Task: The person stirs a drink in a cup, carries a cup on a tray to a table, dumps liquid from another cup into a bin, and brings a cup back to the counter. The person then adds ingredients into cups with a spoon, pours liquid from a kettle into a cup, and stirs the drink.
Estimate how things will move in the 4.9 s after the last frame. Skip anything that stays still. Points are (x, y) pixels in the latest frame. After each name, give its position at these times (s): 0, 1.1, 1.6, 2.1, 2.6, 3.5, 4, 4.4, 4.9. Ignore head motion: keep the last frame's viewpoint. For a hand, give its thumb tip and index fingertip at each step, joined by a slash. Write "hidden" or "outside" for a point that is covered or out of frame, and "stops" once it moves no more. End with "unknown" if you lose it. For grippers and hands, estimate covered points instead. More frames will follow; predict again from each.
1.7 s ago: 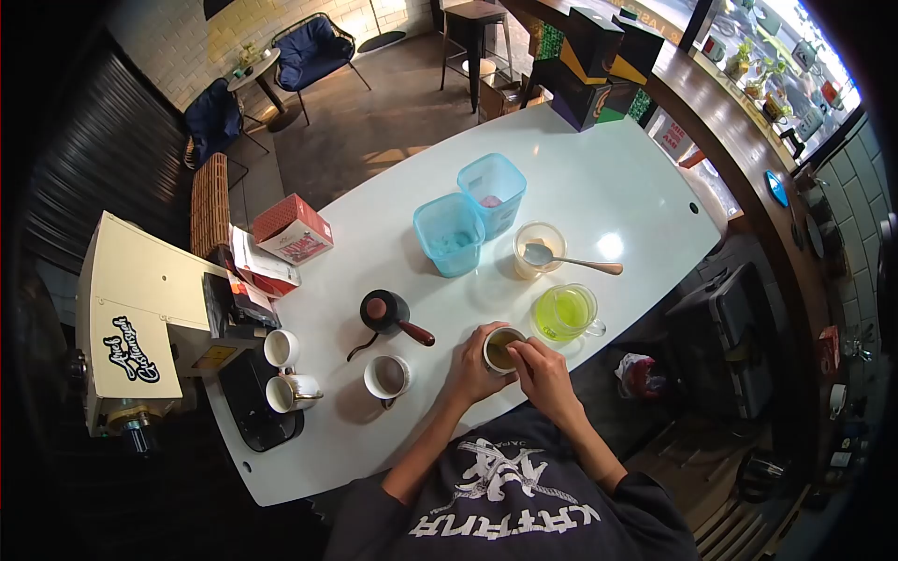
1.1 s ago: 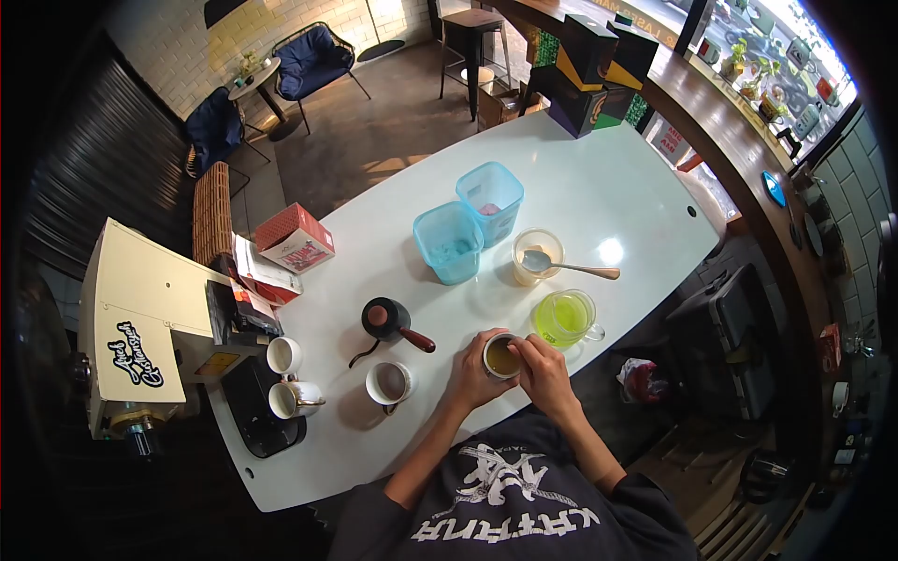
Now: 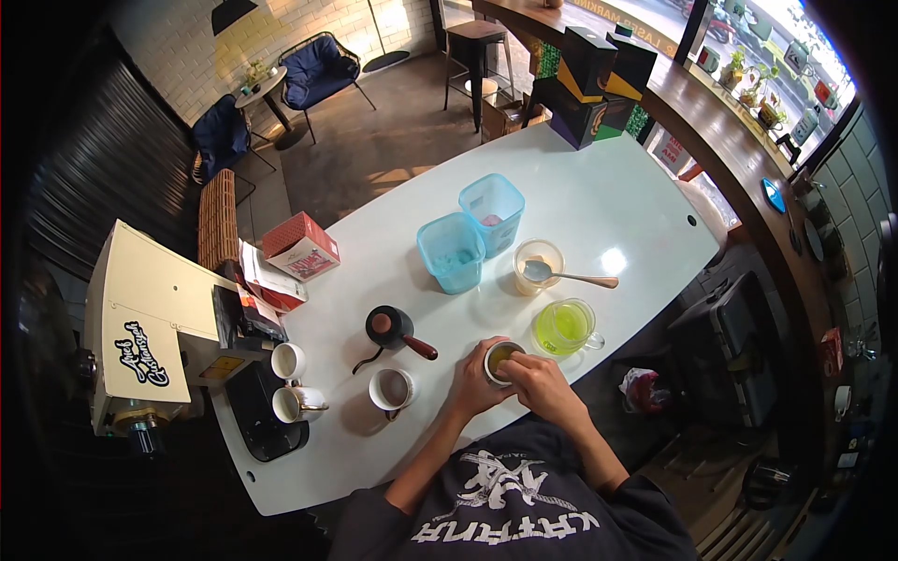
right hand: (516, 381)/(504, 370) (523, 377)/(514, 365) (513, 370)/(507, 351) (521, 373)/(513, 365) (509, 366)/(503, 354) (509, 363)/(504, 355) (524, 364)/(517, 351) (505, 361)/(506, 353) (507, 372)/(508, 364)

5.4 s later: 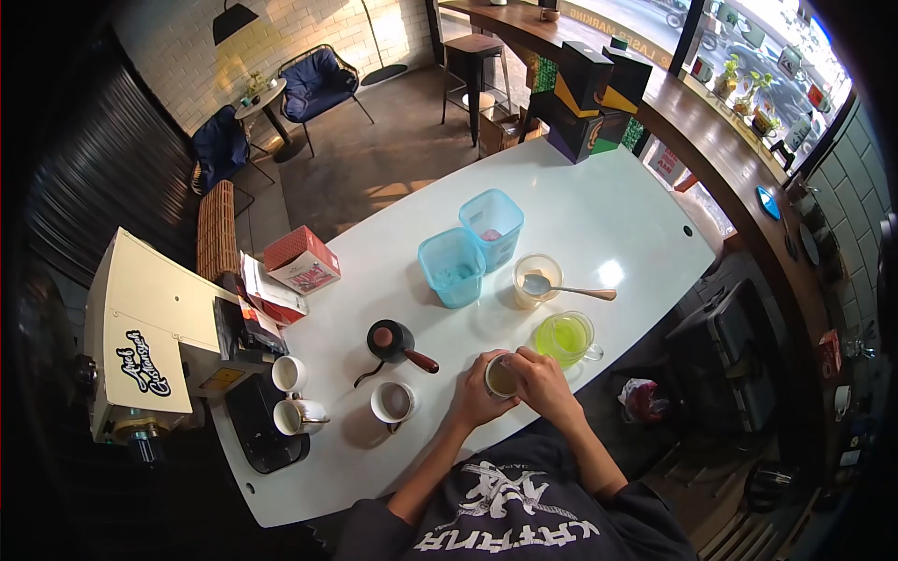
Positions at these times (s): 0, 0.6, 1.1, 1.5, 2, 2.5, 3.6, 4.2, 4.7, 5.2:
right hand: (514, 374)/(506, 361) (508, 377)/(503, 369) (521, 375)/(514, 367) (506, 375)/(502, 366) (520, 377)/(512, 371) (509, 382)/(503, 375) (513, 394)/(505, 386) (511, 375)/(505, 369) (524, 387)/(515, 376) (507, 382)/(500, 378)

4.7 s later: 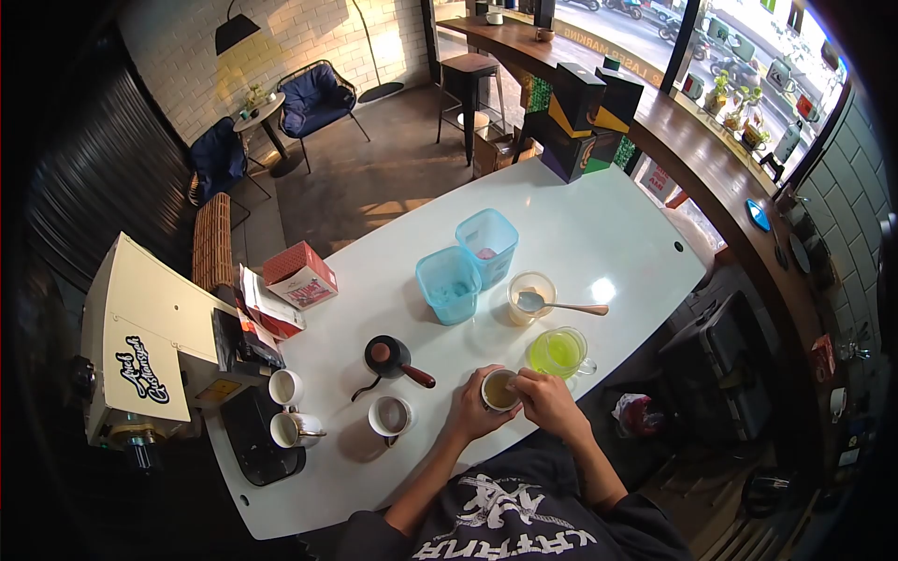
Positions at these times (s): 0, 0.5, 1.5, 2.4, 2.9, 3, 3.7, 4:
right hand: (519, 400)/(510, 390) (502, 396)/(496, 392) (509, 394)/(507, 391) (512, 385)/(510, 380) (511, 387)/(505, 381) (509, 386)/(506, 380) (507, 382)/(504, 376) (504, 392)/(502, 388)

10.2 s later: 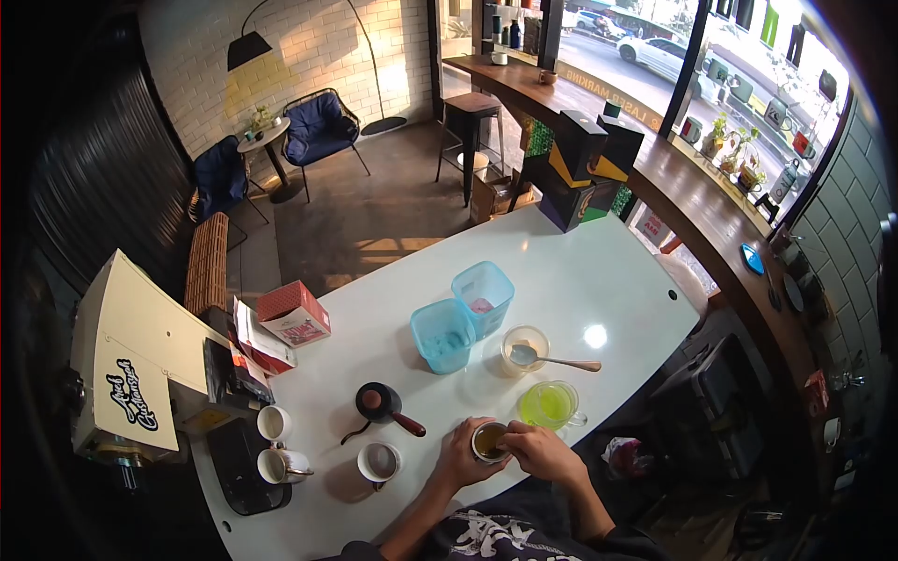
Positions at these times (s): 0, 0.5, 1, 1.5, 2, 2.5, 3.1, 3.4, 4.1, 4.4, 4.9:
right hand: (514, 454)/(498, 446) (509, 446)/(493, 436) (507, 451)/(496, 443) (507, 443)/(498, 437) (505, 441)/(499, 435) (508, 438)/(505, 429) (553, 436)/(564, 393) unknown

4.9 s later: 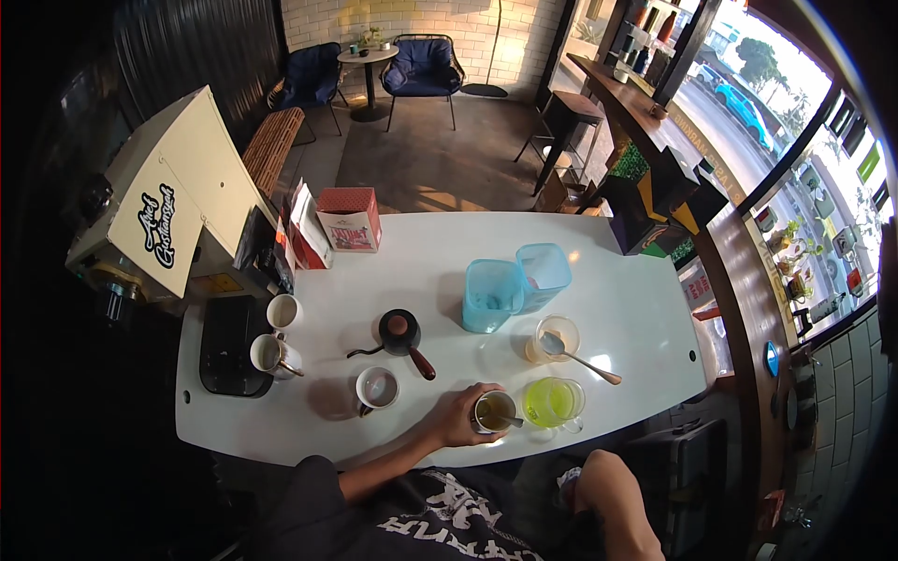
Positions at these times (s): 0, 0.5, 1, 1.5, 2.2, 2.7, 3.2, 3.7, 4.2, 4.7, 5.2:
small metal stirring spoon: (511, 419) (511, 419) (510, 416) (500, 409) (501, 414) (502, 407) (505, 411) (503, 402) (495, 411) (501, 402) (499, 416)

